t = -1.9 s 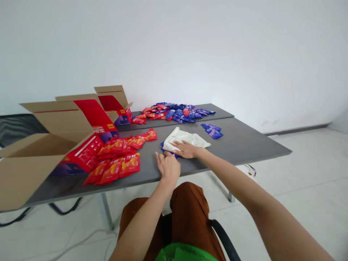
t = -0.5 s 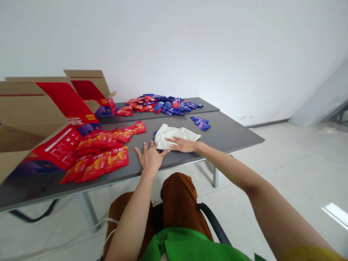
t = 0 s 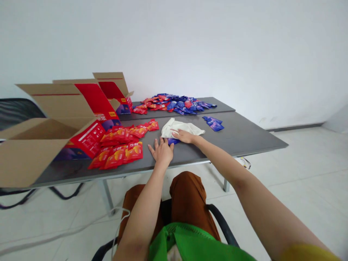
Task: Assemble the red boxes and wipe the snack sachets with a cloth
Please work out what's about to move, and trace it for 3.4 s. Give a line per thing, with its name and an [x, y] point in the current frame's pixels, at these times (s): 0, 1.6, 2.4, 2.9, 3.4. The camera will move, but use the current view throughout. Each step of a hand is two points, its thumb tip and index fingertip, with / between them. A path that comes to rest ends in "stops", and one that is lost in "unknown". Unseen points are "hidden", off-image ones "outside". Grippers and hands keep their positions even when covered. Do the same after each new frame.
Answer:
white cloth: hidden [177, 131] [199, 126] [189, 129] [181, 131]
blue snack sachet: [173, 141] [172, 142] [167, 130] [166, 135] [165, 140]
left hand: [172, 144]/[167, 140] [171, 143]/[169, 142] [174, 137]/[169, 133] [163, 135]/[163, 134] [164, 136]/[165, 133]

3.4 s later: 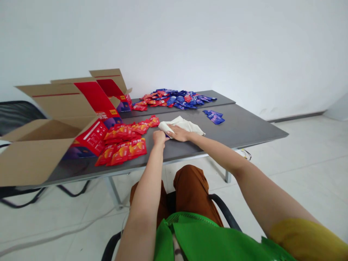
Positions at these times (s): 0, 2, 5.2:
blue snack sachet: [167, 136] [167, 135] [194, 116]
left hand: [166, 131]/[166, 129] [166, 131]/[167, 128] [182, 131]/[173, 117]
right hand: [166, 132]/[165, 126] [168, 127]/[167, 125] [196, 115]/[200, 119]

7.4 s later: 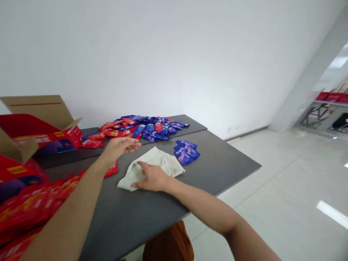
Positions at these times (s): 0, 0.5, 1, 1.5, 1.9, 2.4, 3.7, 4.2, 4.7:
white cloth: [152, 165] [155, 158] [163, 167] [166, 157] [157, 169] [159, 169] [154, 175] [155, 169] [151, 173]
blue snack sachet: hidden hidden hidden [136, 157] [138, 183] [144, 182] [137, 190] [142, 178] [146, 181]
left hand: [138, 142]/[140, 143] [142, 132]/[136, 130] [138, 134]/[139, 132] [129, 148]/[130, 151] [126, 167]/[131, 163] [137, 175]/[134, 172] [139, 193]/[136, 166] [144, 180]/[138, 168] [143, 189]/[137, 167]
right hand: [133, 186]/[139, 161] [133, 198]/[135, 166] [143, 173]/[148, 168] [165, 144]/[162, 141] [135, 184]/[132, 163] [147, 161]/[146, 158] [146, 160]/[146, 162] [143, 166]/[147, 166] [141, 166]/[145, 165]

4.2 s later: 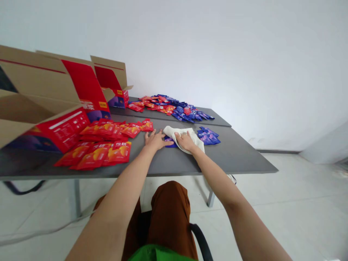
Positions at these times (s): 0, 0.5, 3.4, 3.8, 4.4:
white cloth: [184, 138] [180, 139] [188, 128] [189, 128] [180, 136]
blue snack sachet: [170, 143] [172, 146] [173, 139] [168, 133] [166, 139]
left hand: [172, 143]/[167, 135] [171, 149]/[167, 134] [175, 147]/[172, 136] [164, 133]/[167, 135] [163, 136]/[167, 138]
right hand: [175, 132]/[175, 136] [175, 131]/[174, 134] [198, 121]/[191, 123] [200, 118]/[190, 121] [171, 135]/[171, 129]

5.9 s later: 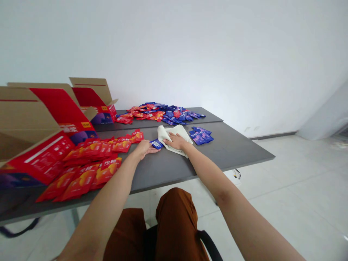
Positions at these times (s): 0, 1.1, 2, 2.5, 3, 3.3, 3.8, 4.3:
white cloth: [175, 138] [165, 146] [166, 145] [173, 150] stops
blue snack sachet: [157, 144] hidden [142, 131] [173, 137] [187, 136] [195, 135] hidden hidden
left hand: [154, 145]/[158, 143] [154, 142]/[156, 140] [136, 136]/[141, 136] [164, 145]/[167, 139] [158, 148]/[163, 145] stops
right hand: [163, 141]/[163, 136] [158, 155]/[152, 144] [167, 158]/[157, 150] [168, 133]/[166, 138] unknown

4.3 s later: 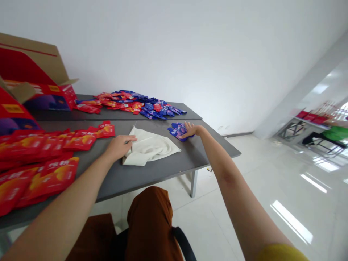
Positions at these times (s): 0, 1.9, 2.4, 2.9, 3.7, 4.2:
small stack of blue sachets: [180, 130] hidden [172, 131] [168, 128] [177, 127] [178, 128]

